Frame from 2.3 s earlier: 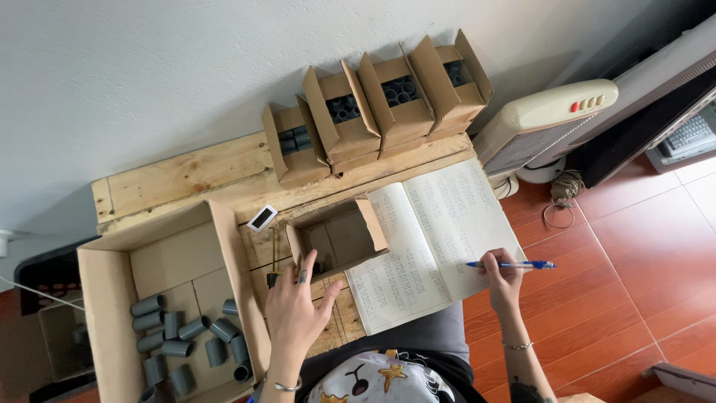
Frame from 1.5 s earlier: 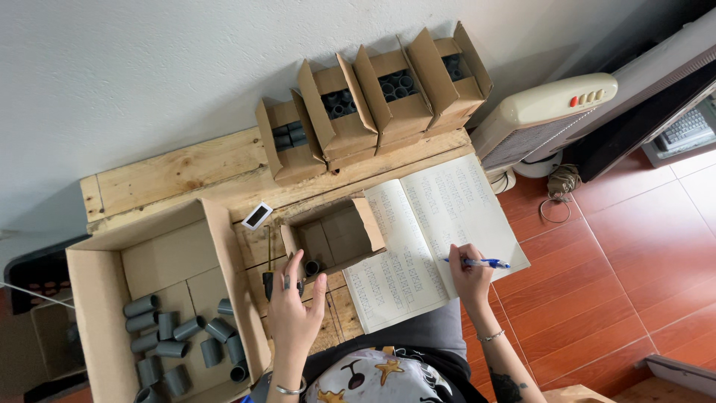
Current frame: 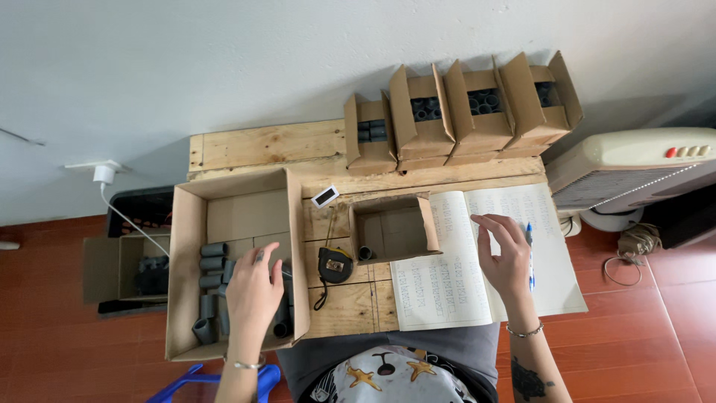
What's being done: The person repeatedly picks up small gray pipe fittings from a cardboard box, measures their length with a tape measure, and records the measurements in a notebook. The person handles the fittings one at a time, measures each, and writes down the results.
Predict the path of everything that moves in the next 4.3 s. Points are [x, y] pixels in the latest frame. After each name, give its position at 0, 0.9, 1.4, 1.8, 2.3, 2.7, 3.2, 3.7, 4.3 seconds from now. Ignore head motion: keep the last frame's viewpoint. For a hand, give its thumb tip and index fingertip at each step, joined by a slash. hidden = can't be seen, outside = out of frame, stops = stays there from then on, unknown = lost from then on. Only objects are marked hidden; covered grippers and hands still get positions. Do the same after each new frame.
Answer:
yellow and black tape measure: [335, 264] [335, 264] [334, 258] [333, 246] [354, 263] stops
gray pipe fitting: hidden [351, 243] [388, 193] [390, 197] stops
left hand: [277, 263]/[275, 245] [340, 256]/[343, 251] [348, 280]/[339, 254] [344, 269]/[336, 230] [353, 285]/[364, 226] [352, 286]/[366, 231] [352, 287]/[367, 233] [353, 288]/[365, 231] [354, 289]/[364, 226]
right hand: [484, 226]/[474, 218] [344, 259]/[339, 236] [381, 206]/[386, 187] [383, 207]/[389, 188] [383, 213]/[386, 194] [386, 213]/[386, 193] [386, 213]/[386, 193] [384, 213]/[385, 193] [387, 208]/[387, 188]

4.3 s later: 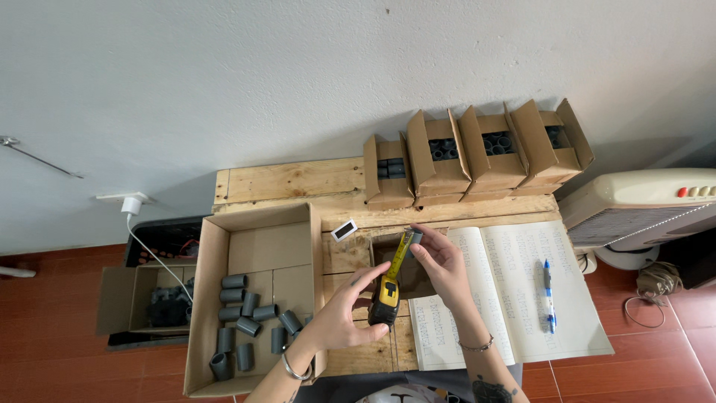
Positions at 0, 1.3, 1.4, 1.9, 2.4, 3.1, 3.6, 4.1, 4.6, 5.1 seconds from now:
right hand: [413, 246]/[412, 225] [411, 246]/[409, 226] [410, 246]/[409, 226] [426, 239]/[417, 226] [423, 239]/[412, 229] [423, 239]/[413, 229] [422, 242]/[420, 224] [410, 250]/[418, 232] stops

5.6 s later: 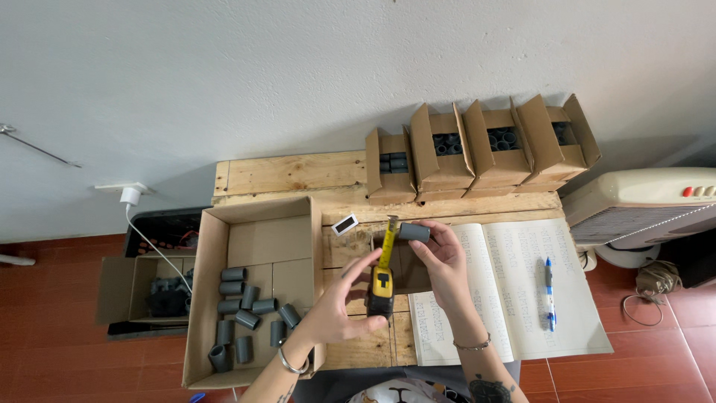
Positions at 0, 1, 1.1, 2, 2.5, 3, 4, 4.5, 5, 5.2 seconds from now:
blue and white pen: [549, 293] [549, 293] [549, 293] [554, 307] [556, 313] [555, 326] [540, 300] stops
yellow and black tape measure: [380, 291] [352, 297] stops
gray pipe fitting: [414, 232] [396, 258] [393, 258] [382, 273] stops
left hand: [387, 319]/[383, 250] [366, 316]/[350, 290] [376, 311]/[353, 270] [393, 300]/[380, 253] [394, 299]/[381, 255] [396, 297]/[381, 253] [393, 298]/[379, 254] [378, 291]/[374, 259] [285, 317]/[281, 314] [280, 314]/[278, 315]
right hand: [415, 243]/[421, 224] [390, 268]/[386, 255] [389, 265]/[385, 253] [537, 277]/[547, 263] [557, 309]/[563, 295] [519, 321]/[521, 319] [548, 288]/[530, 276] [520, 282]/[505, 271] [462, 267]/[446, 262] [452, 266]/[438, 261]

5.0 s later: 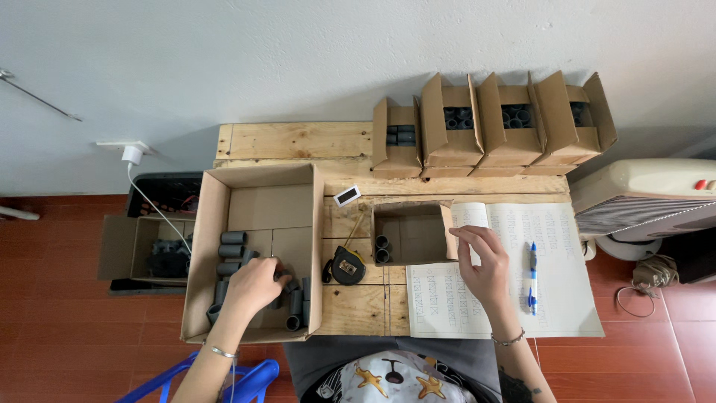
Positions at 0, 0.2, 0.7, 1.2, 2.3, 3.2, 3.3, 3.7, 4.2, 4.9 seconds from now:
yellow and black tape measure: [347, 266] [347, 266] [347, 266] [349, 258] [390, 259] [391, 264] [390, 264] [390, 265] [390, 262] [394, 267]
gray pipe fitting: [284, 280] [287, 282] [363, 250] [410, 206] [429, 206] stops
left hand: [284, 278]/[280, 275] [280, 274]/[277, 276] [353, 252]/[352, 257] [364, 285]/[358, 257] [393, 277]/[403, 230] [391, 281]/[405, 234] [391, 281]/[405, 234] [391, 281]/[405, 234] [390, 279]/[403, 227] [395, 285]/[406, 228]
right hand: [464, 238]/[449, 231] [455, 236]/[441, 230] [362, 263]/[360, 233] [397, 214]/[399, 198] [422, 217]/[426, 198] [424, 221]/[427, 202] [423, 221]/[428, 202] [422, 221]/[427, 202] [418, 219]/[425, 202] [424, 216]/[421, 204]

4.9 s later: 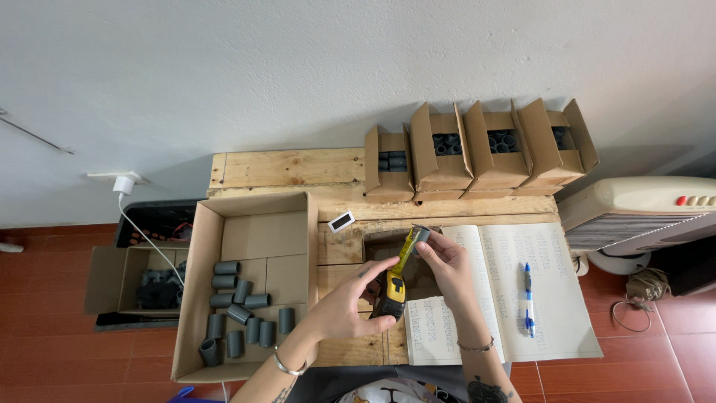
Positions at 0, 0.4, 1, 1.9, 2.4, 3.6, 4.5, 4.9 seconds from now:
yellow and black tape measure: [392, 298] [391, 298] [391, 297] [393, 300] [392, 300] [393, 298] [393, 297] [348, 274]
left hand: [393, 319]/[401, 259] [393, 319]/[401, 259] [393, 320]/[401, 259] [392, 325]/[404, 263] [394, 326]/[404, 263] [394, 322]/[403, 261] [395, 322]/[403, 261] [363, 286]/[344, 247]
right hand: [418, 244]/[415, 231] [419, 245]/[414, 232] [419, 245]/[414, 232] [433, 237]/[419, 221] [433, 238]/[419, 222] [419, 247]/[427, 228] stops

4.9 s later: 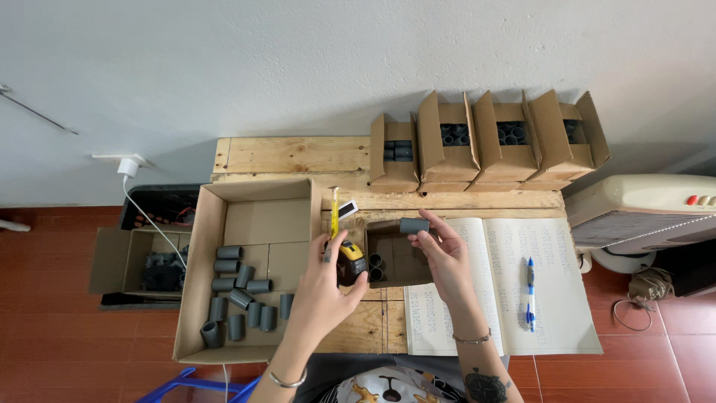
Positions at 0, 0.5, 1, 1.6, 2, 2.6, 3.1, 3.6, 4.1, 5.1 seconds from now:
blue and white pen: [530, 294] [530, 294] [530, 294] [530, 294] [530, 294] [530, 294] [530, 294] [530, 294] [563, 314] [561, 339]
yellow and black tape measure: [350, 262] [355, 285] [354, 287] stops
gray pipe fitting: [414, 226] [391, 244] [383, 246] [375, 248] stops
left hand: [365, 274]/[347, 235] [372, 300]/[356, 266] [385, 287]/[365, 263] [266, 363]/[263, 369] outside outside outside [290, 309]/[288, 292] [320, 303]/[314, 285] [323, 304]/[317, 282]
right hand: [422, 234]/[421, 211] [392, 249]/[391, 234] [383, 244]/[389, 255] [390, 245]/[384, 235] [396, 242]/[387, 237] [397, 245]/[388, 238] [410, 246]/[401, 238] [528, 280]/[543, 263] [564, 312]/[571, 305] [539, 321]/[535, 319]

